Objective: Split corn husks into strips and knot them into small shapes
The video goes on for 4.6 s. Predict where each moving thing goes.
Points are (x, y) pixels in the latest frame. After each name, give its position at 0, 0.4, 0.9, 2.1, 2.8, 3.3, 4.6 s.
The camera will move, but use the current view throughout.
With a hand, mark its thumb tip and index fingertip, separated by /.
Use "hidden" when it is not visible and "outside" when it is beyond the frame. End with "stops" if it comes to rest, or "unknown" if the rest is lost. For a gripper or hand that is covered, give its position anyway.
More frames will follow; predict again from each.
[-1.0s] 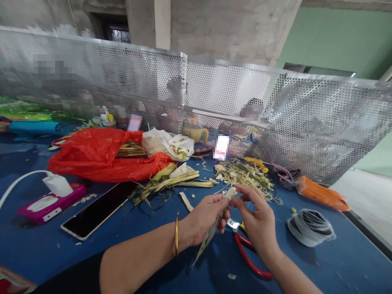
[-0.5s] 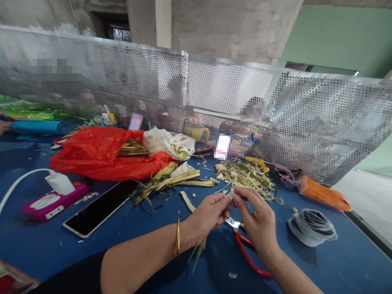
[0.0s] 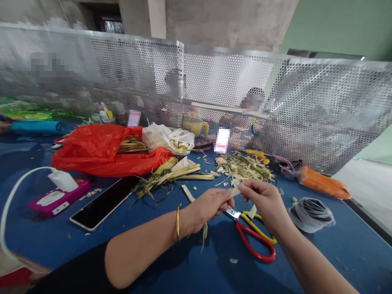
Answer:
bundle of pale corn husk strips: (225, 198) (229, 184) (219, 215) (229, 171) (242, 182) (240, 194) (240, 201)
left hand: (235, 190)/(232, 207) (225, 184)/(218, 196) (232, 185)/(235, 203) (221, 159)/(227, 163) (244, 174)/(242, 183) (249, 183)/(254, 198) (260, 192)/(249, 204)
right hand: (238, 185)/(239, 194) (270, 172)/(267, 176) (236, 190)/(240, 199) (237, 188)/(242, 202) (254, 181)/(254, 170) (255, 183)/(255, 182) (251, 185)/(252, 192)

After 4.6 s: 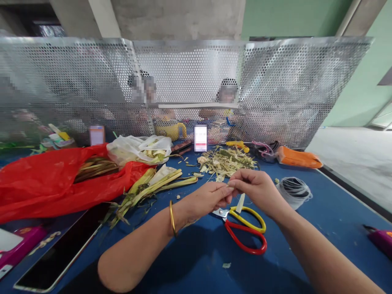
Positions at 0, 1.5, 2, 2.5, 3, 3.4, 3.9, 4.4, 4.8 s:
bundle of pale corn husk strips: (220, 201) (204, 186) (200, 190) (225, 189) (215, 193) (206, 196) (195, 197) (183, 187) (179, 185)
left hand: (238, 187)/(230, 202) (203, 162)/(202, 165) (205, 163)/(202, 167) (239, 186)/(234, 202) (232, 185)/(229, 196) (223, 180)/(222, 192) (208, 166)/(207, 171) (194, 153)/(192, 158) (191, 151)/(188, 154)
right hand: (229, 181)/(232, 187) (218, 214)/(207, 208) (206, 227)/(202, 224) (226, 182)/(225, 184) (227, 179)/(229, 186) (242, 169)/(238, 171) (241, 198)/(240, 203) (214, 164)/(212, 165) (232, 185)/(237, 186)

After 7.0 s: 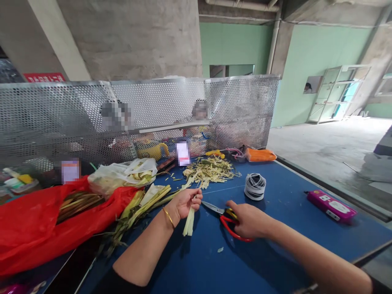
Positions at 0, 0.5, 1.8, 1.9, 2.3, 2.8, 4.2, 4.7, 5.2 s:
bundle of pale corn husk strips: (191, 215) (190, 216) (195, 203) (196, 203) (192, 206) (190, 204) (184, 193) (182, 193) (193, 203)
scissors with red and yellow handles: (228, 217) (255, 217) (228, 198) stops
length of thin grey thread: (213, 192) (212, 192) hidden hidden hidden (209, 180) (205, 189) (201, 188) (209, 190)
left hand: (201, 191)/(198, 192) (202, 190)/(199, 192) (211, 184)/(213, 190) (211, 184)/(212, 190) (206, 180)/(207, 186) (204, 180)/(207, 182) (202, 192)/(205, 197) (198, 181)/(200, 189) (205, 196)/(207, 202)
right hand: (237, 225)/(225, 209) (249, 207)/(247, 219) (207, 178)/(208, 184) (206, 179)/(209, 185) (205, 187)/(202, 188) (211, 176)/(215, 183) (209, 186)/(209, 193) (206, 191)/(204, 197) (209, 183)/(213, 190)

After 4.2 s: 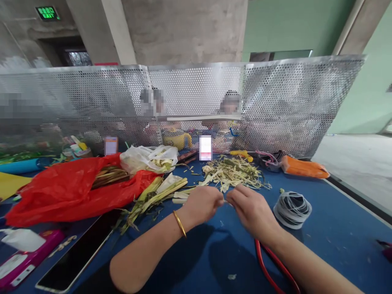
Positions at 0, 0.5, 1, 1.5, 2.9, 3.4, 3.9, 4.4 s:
bundle of pale corn husk strips: (199, 196) (197, 196) (207, 210) (195, 199) (199, 203) (212, 210) (205, 251) (209, 251)
length of thin grey thread: (225, 198) (220, 196) (229, 202) hidden hidden hidden (221, 211) (218, 207)
left hand: (221, 200)/(222, 207) (217, 186)/(218, 196) (223, 207)/(224, 214) (218, 194)/(219, 202) (220, 197)/(221, 206) (232, 197)/(233, 205) (218, 210)/(222, 214) (215, 213)/(220, 213)
right hand: (231, 198)/(229, 206) (226, 203)/(222, 209) (231, 195)/(235, 204) (224, 202)/(224, 210) (228, 198)/(226, 205) (234, 191)/(235, 195) (223, 207)/(222, 216) (221, 206)/(220, 204)

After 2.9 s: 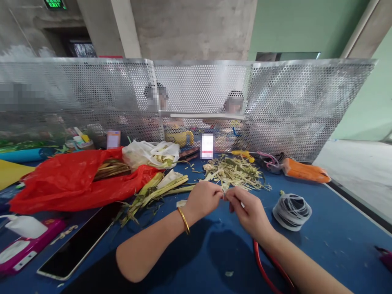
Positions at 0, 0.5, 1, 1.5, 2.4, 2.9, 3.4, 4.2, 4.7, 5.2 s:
bundle of pale corn husk strips: (199, 200) (212, 207) (204, 247) (207, 247) (214, 239) (212, 241) (211, 240) (205, 253) (201, 246) (200, 254)
left hand: (221, 195)/(221, 204) (233, 196)/(234, 204) (218, 208)/(222, 212) (215, 211)/(219, 211) (212, 205)/(216, 206) (212, 206)/(217, 206) (211, 206)/(216, 207) (217, 214)/(219, 215) (215, 209)/(214, 212) (215, 215)/(215, 217)
right hand: (229, 197)/(227, 204) (236, 190)/(236, 194) (223, 205)/(222, 214) (222, 204)/(220, 202) (215, 212)/(218, 221) (214, 219)/(214, 226) (217, 216)/(215, 223) (218, 214)/(219, 219) (222, 215)/(225, 222) (221, 209)/(221, 215)

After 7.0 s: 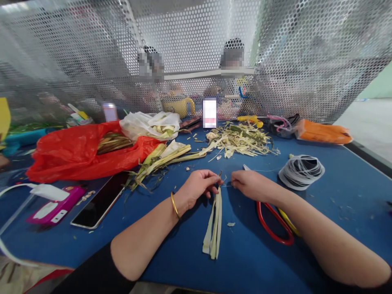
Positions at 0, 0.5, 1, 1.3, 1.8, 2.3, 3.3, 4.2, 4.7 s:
bundle of pale corn husk strips: (216, 220) (216, 224) (216, 224) (216, 224) (215, 224) (215, 224) (214, 223) (202, 211) (207, 210)
left hand: (222, 178)/(220, 182) (224, 181)/(222, 185) (222, 184)/(223, 186) (222, 187)/(224, 187) (225, 181)/(222, 183) (224, 178)/(221, 182) (221, 185)/(220, 183) (217, 178)/(221, 180) (218, 177)/(220, 179)
right hand: (236, 183)/(235, 188) (230, 185)/(233, 189) (220, 179)/(221, 183) (219, 176)/(220, 180) (226, 183)/(225, 184) (226, 182)/(224, 186) (225, 181)/(217, 176) (223, 180)/(215, 178) (223, 178)/(224, 183)

